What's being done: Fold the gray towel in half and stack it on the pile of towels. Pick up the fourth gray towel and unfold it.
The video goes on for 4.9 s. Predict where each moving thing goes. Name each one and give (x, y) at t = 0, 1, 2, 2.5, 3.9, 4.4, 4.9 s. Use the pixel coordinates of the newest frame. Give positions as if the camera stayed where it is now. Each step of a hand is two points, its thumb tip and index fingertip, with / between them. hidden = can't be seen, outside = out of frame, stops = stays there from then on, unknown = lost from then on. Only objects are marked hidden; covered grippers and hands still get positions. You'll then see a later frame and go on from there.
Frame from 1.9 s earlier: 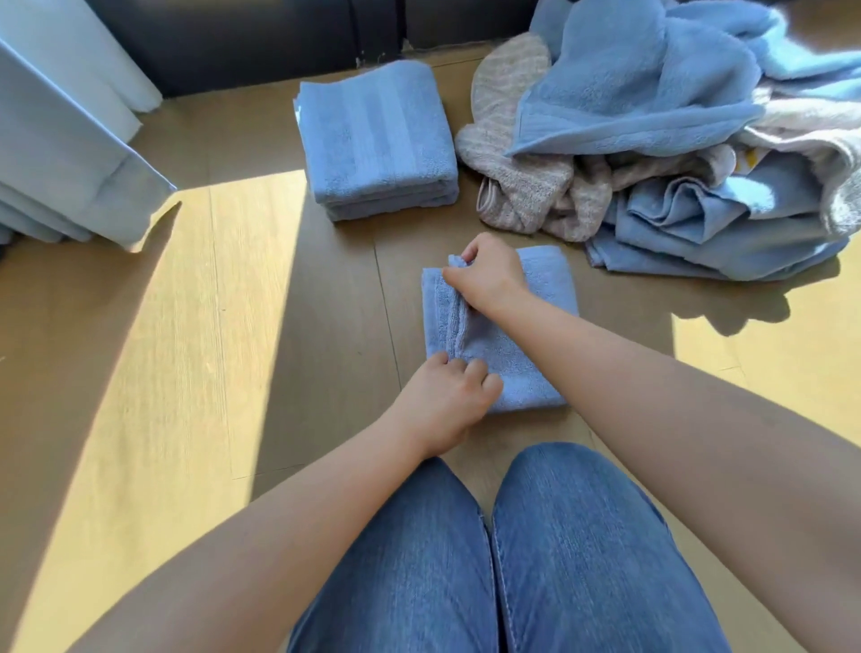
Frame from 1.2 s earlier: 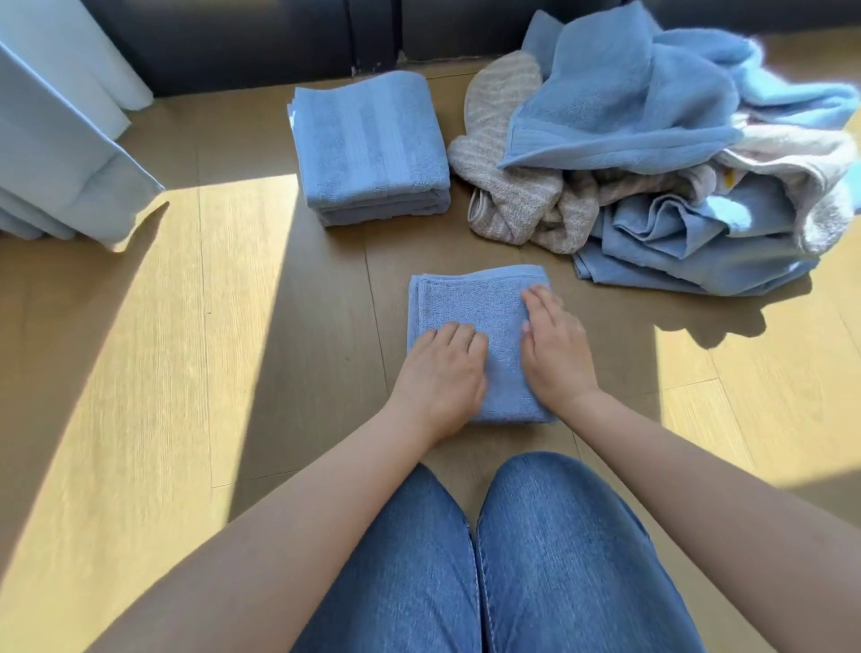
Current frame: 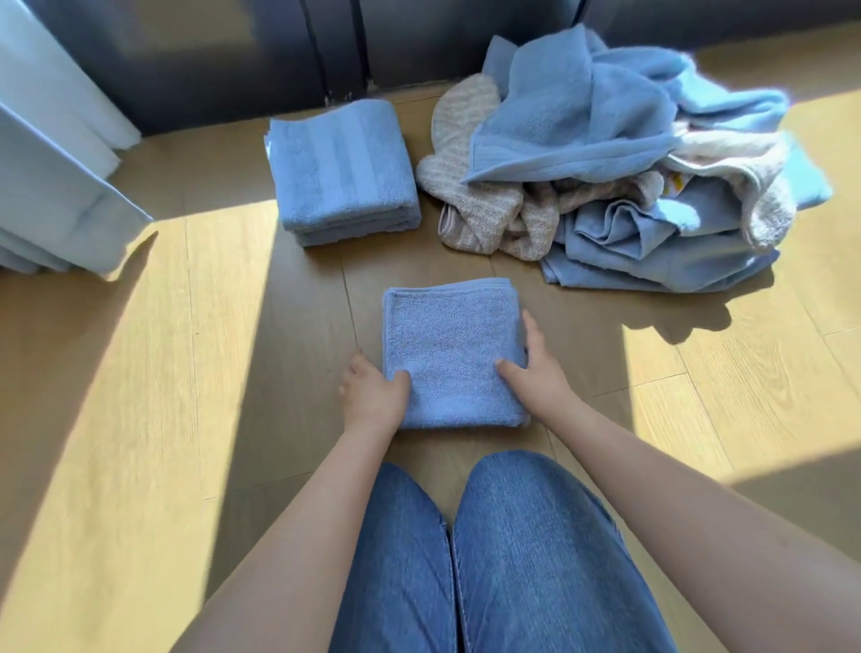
blue-gray towel: (453, 354) (341, 129) (325, 141) stops
blue-gray towel: (572, 114) (572, 114) (572, 114) (572, 114) (479, 257) (476, 274) (480, 300)
left hand: (397, 370)/(355, 352) (296, 183)/(281, 145) (261, 162)/(257, 171) (355, 111)/(341, 75) (321, 400)/(337, 382) (334, 259)/(335, 282) (344, 296)/(330, 270)
right hand: (495, 359)/(522, 308) (400, 160)/(411, 95) (391, 145)/(399, 117) (554, 130)/(557, 104) (466, 371)/(460, 377) (560, 104)/(565, 127) (558, 162)/(545, 153)

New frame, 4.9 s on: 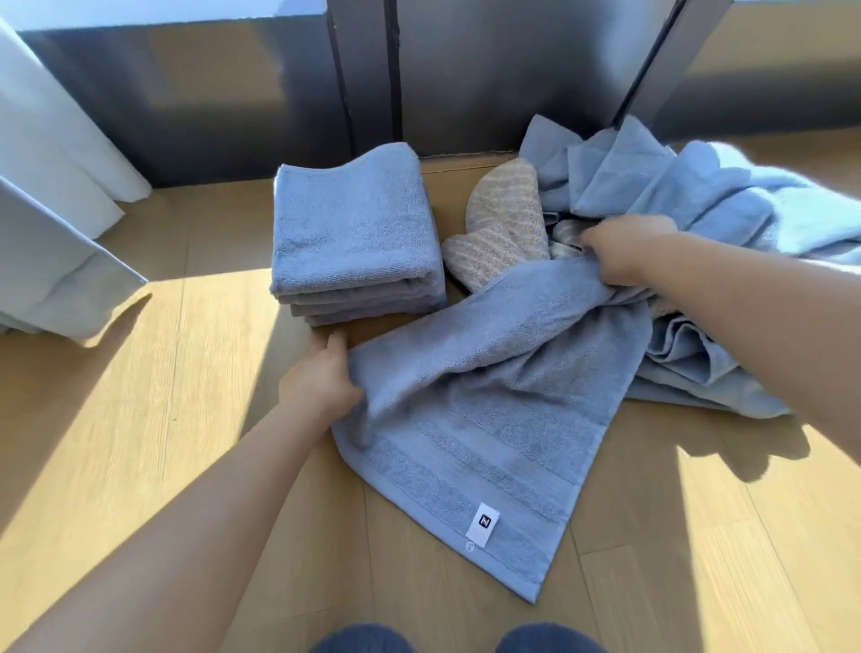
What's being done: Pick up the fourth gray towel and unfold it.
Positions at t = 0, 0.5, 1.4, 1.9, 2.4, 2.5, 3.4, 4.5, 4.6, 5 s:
blue-gray towel: (504, 390) (501, 340) (538, 350) (526, 367) (534, 362) (537, 367) (544, 410) (415, 502) (403, 453) (376, 395)
left hand: (352, 384)/(339, 351) (345, 292)/(314, 341) (356, 392)/(375, 379) (401, 418)/(376, 414) (400, 400)/(395, 430) (426, 399)/(423, 437) (443, 460)/(455, 508) unknown
right hand: (608, 256)/(592, 243) (743, 84)/(728, 127) (657, 302)/(643, 288) (571, 306)/(578, 267) (603, 278)/(633, 315) (616, 298)/(613, 339) (469, 493)/(443, 430) (501, 421)/(520, 448) (605, 386)/(616, 399) (763, 404)/(738, 371)

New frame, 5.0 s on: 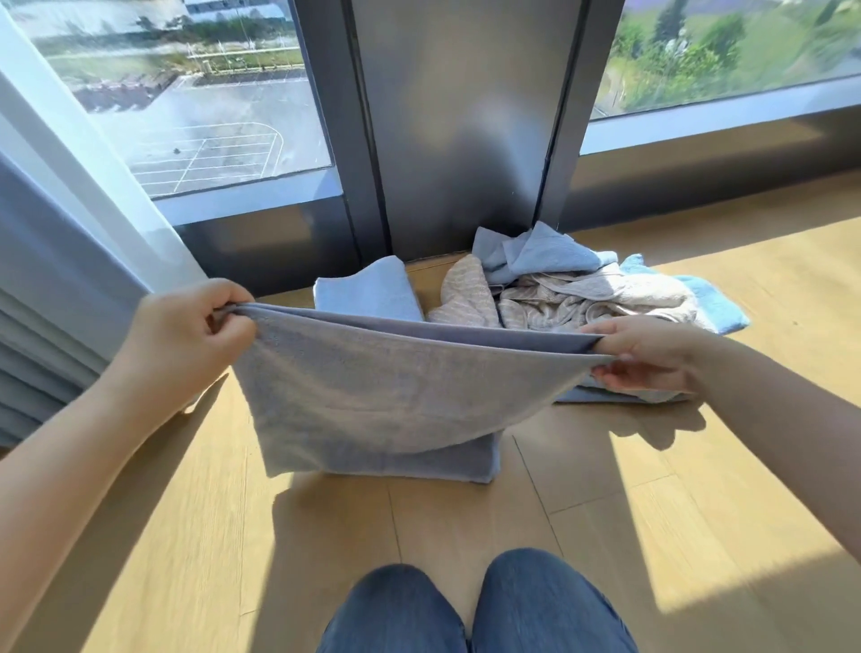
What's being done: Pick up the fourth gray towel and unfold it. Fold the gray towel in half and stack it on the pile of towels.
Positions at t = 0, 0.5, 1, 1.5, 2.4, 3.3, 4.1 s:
blue-gray towel: (390, 390) (383, 390) (412, 378) (424, 337) (429, 312) (445, 475) (443, 467)
left hand: (239, 309)/(261, 311) (210, 293)/(233, 292) (204, 311)/(216, 318) (206, 282)/(238, 279) (151, 302)/(186, 299) (316, 430)/(325, 427) (328, 501)/(322, 491)
right hand: (583, 360)/(561, 342) (553, 357)/(559, 335) (600, 287)/(579, 274) (654, 226)/(633, 227) (687, 210)/(651, 228) (573, 413)/(564, 421) (558, 467)/(556, 472)

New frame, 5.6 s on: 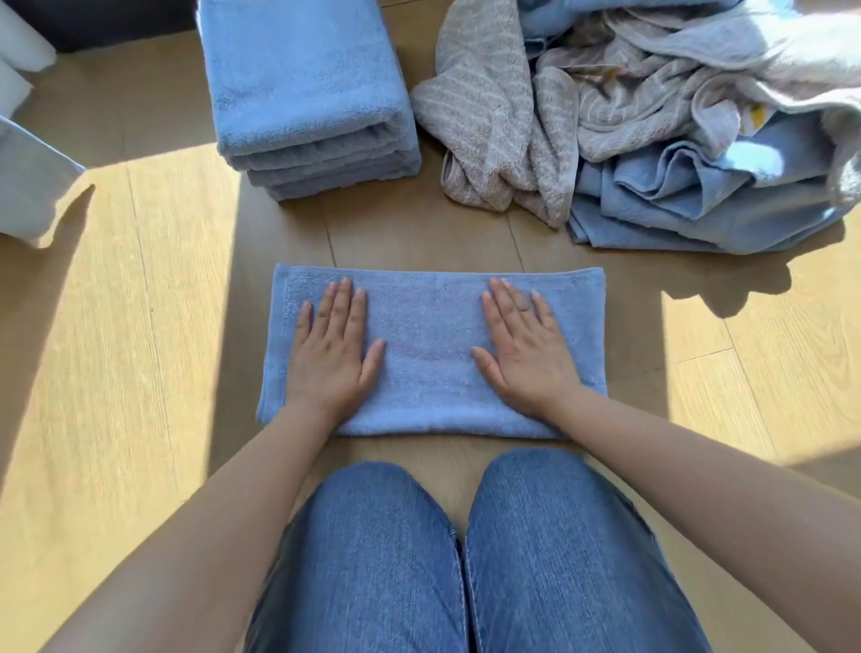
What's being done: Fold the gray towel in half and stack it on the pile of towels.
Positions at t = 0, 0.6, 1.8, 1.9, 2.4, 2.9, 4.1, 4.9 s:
blue-gray towel: (430, 353) (432, 351) (545, 305) (544, 302) (538, 311) (543, 317) (463, 339) (459, 339)
left hand: (383, 342)/(358, 296) (524, 365)/(564, 329) (545, 405)/(548, 373) (555, 408)/(553, 367) (565, 411)/(558, 356) (609, 436)/(581, 384) (371, 307)/(386, 317) (410, 339)/(406, 345)
right hand: (475, 345)/(493, 301) (590, 317)/(578, 304) (671, 176)/(676, 181) (669, 175)/(675, 184) (679, 308)/(685, 323) (668, 252)/(688, 268) (493, 304)/(476, 290) (500, 333)/(501, 274)

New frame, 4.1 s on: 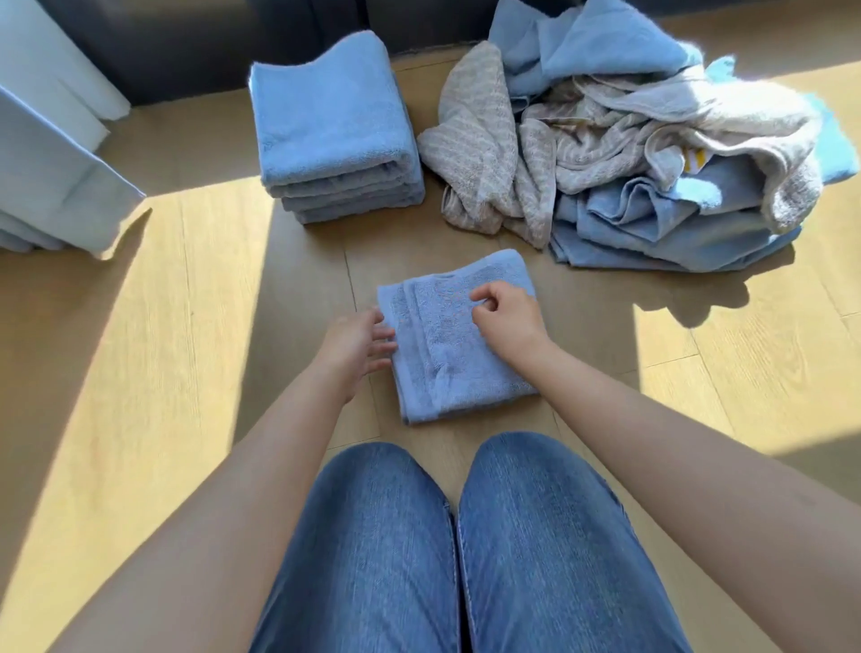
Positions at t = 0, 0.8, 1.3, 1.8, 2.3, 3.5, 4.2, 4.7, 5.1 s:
blue-gray towel: (457, 339) (455, 338) (448, 338) (452, 339) (451, 354) (357, 230) (310, 81) (316, 86) (316, 86)
left hand: (379, 309)/(391, 318) (412, 337)/(408, 342) (425, 313)/(405, 261) (435, 335)/(397, 291) (425, 402)/(375, 359) (317, 280)/(327, 247) (281, 134)/(285, 104) (280, 67)/(265, 21) (294, 110)/(259, 80)
right hand: (483, 308)/(469, 298) (487, 330)/(491, 285) (472, 306)/(474, 265) (475, 319)/(485, 276) (513, 378)/(515, 334) (432, 265)/(424, 193) (378, 101)/(368, 35) (357, 35)/outside (348, 90)/(362, 49)

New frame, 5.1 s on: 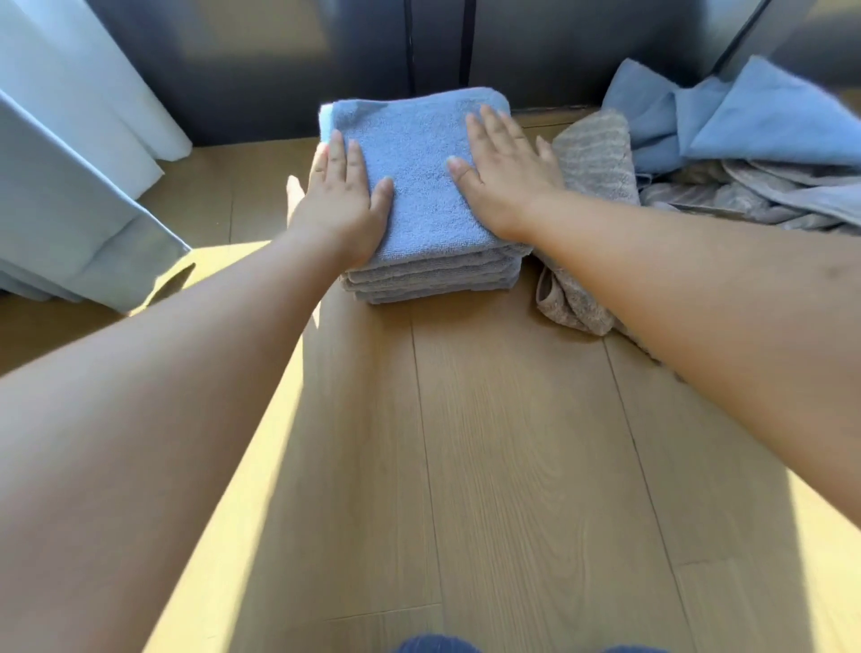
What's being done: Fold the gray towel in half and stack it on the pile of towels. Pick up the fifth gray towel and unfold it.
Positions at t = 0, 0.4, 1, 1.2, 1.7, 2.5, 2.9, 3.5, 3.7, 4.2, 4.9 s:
blue-gray towel: (727, 118) (727, 118) (718, 120) (723, 123) (714, 268) (582, 367) (593, 367) (671, 390) hidden outside (577, 374)
left hand: (384, 173)/(346, 135) (504, 175)/(489, 106) (598, 149)/(589, 101) (609, 161)/(603, 113) (554, 276)/(534, 236) (531, 393)/(515, 365) (498, 402)/(521, 396) (268, 110)/(342, 79) unknown
right hand: (453, 156)/(473, 109) (711, 196)/(726, 142) (846, 167)/(849, 149) outside (783, 426)/(777, 438) (660, 384)/(671, 345) (698, 398)/(689, 372) outside unknown

